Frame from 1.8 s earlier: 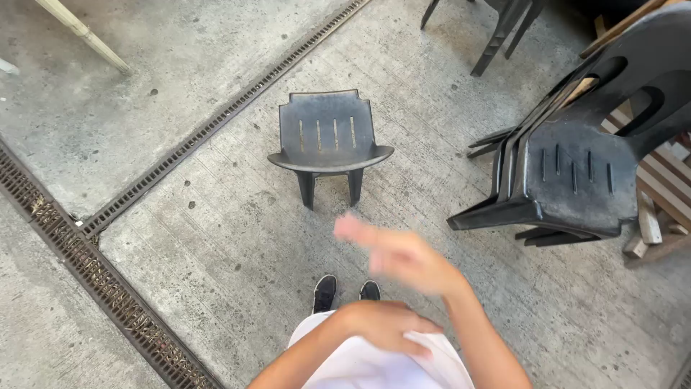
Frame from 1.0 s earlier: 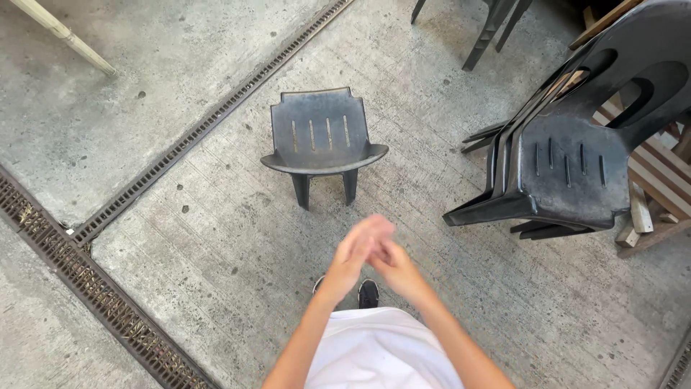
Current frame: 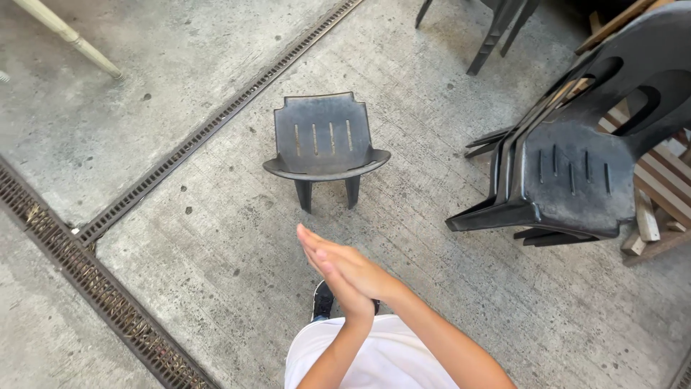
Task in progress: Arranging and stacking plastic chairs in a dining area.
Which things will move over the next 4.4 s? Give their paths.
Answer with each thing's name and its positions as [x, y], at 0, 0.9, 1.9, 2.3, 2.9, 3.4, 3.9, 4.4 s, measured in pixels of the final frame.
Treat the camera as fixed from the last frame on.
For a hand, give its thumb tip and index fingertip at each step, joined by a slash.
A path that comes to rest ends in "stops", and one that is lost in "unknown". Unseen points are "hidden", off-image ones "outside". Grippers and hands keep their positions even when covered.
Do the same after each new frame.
black plastic chair: [324, 144] [324, 144] [324, 144] [324, 144] [324, 144] [322, 126] [294, 23] outside
left hand: [323, 264]/[306, 236] [385, 263]/[380, 260] [410, 262]/[406, 267] [315, 280]/[316, 278] [400, 261]/[392, 246] [334, 185]/[335, 178] [314, 65]/[315, 61] outside
right hand: [336, 247]/[326, 227] [410, 245]/[410, 244] [435, 230]/[438, 238] [318, 270]/[319, 266] [410, 242]/[408, 235] [342, 178]/[338, 175] [332, 90]/[319, 67] outside

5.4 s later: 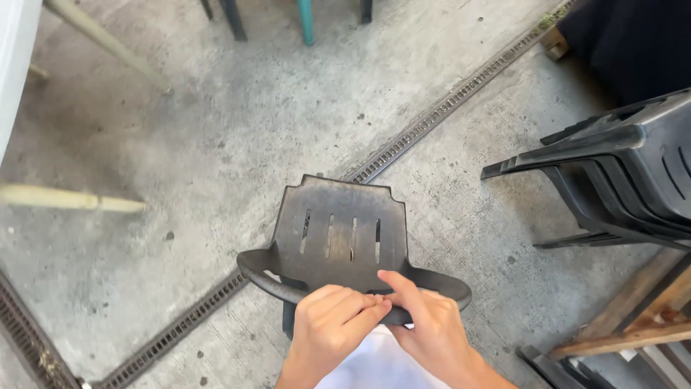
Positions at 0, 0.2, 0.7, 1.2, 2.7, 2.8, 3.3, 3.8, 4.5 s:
black plastic chair: [341, 246] [372, 165] outside outside outside outside outside outside outside
left hand: [382, 310]/[383, 305] [402, 231]/[408, 222] [540, 9]/[544, 1] outside outside outside outside outside outside
right hand: [388, 316]/[383, 275] [408, 258]/[405, 232] [515, 67]/[517, 47] outside outside outside outside outside outside

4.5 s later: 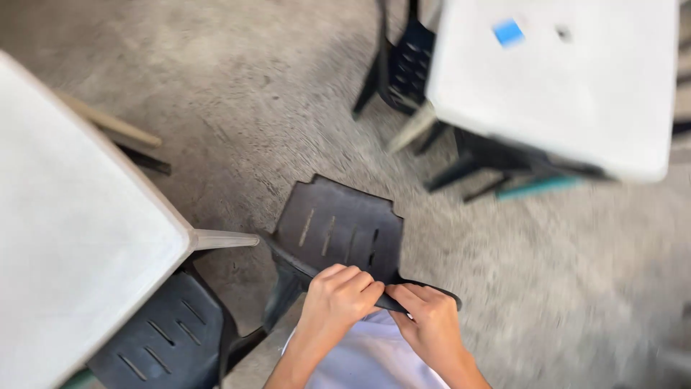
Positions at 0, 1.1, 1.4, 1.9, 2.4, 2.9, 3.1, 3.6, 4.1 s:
black plastic chair: [338, 249] [211, 148] [227, 140] [239, 136] [199, 143] [189, 146] [182, 146] [178, 139] [178, 139]
left hand: [376, 299]/[371, 294] [184, 95]/[169, 92] [260, 85]/[233, 80] [274, 76]/[258, 80] [203, 88]/[189, 86] [186, 88]/[167, 86] [192, 83]/[154, 86] [276, 172]/[235, 193] [341, 316]/[320, 363]
right hand: [392, 312]/[387, 294] [196, 85]/[181, 87] [235, 70]/[229, 73] [251, 64]/[245, 67] [190, 78]/[191, 80] [175, 82]/[176, 85] [204, 88]/[168, 92] [251, 170]/[206, 185] [338, 336]/outside

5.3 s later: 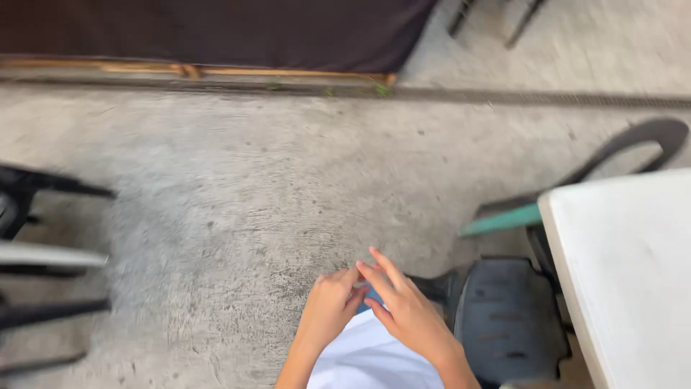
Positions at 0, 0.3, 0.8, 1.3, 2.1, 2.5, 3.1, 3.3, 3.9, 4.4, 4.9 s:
left hand: [361, 293]/[365, 276] [402, 196]/[402, 194] [514, 69]/[519, 74] [593, 6]/[596, 8] outside outside outside outside outside outside outside
right hand: [370, 305]/[361, 266] [421, 196]/[408, 176] [562, 56]/[552, 63] outside outside outside outside outside outside outside outside

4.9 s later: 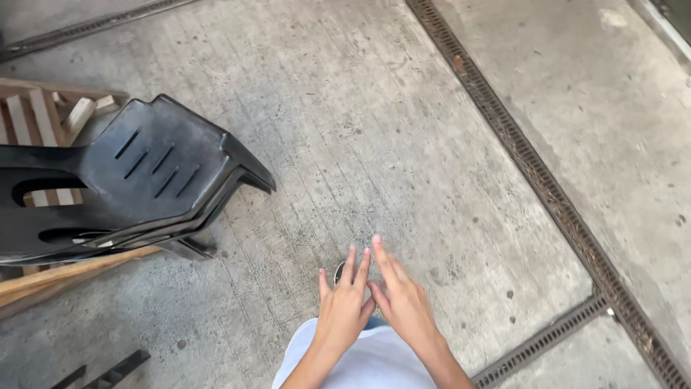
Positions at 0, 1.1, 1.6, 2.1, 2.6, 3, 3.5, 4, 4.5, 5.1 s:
left hand: [374, 297]/[366, 252] [314, 124]/[282, 93] [316, 110]/[282, 89] [310, 84]/[274, 64] [342, 109]/[302, 51] [344, 117]/[303, 69] [330, 106]/[325, 85] [335, 105]/[330, 81] [331, 75]/[281, 73] [308, 86]/[307, 110]
right hand: [375, 287]/[379, 238] [316, 115]/[284, 85] [309, 95]/[279, 66] [302, 71]/[274, 25] [341, 114]/[293, 63] [349, 125]/[303, 77] [332, 102]/[323, 100] [339, 103]/[327, 96] [329, 85]/[289, 76] [311, 86]/[310, 108]

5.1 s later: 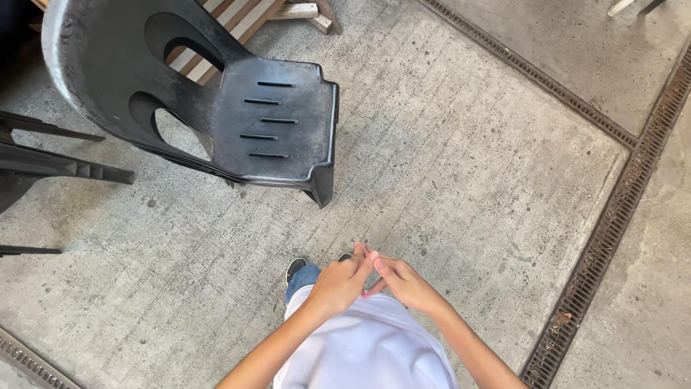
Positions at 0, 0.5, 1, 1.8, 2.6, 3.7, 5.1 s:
left hand: [372, 258]/[360, 254] [373, 275]/[362, 266] [364, 259]/[364, 253] [368, 260]/[365, 254] [376, 309]/[377, 255] [338, 276]/[376, 255] [380, 224]/[362, 183]
right hand: [374, 262]/[360, 260] [379, 274]/[356, 274] [373, 257]/[351, 268] [376, 259]/[358, 265] [369, 301]/[372, 244] [332, 370]/[291, 322] [362, 239]/[347, 207]

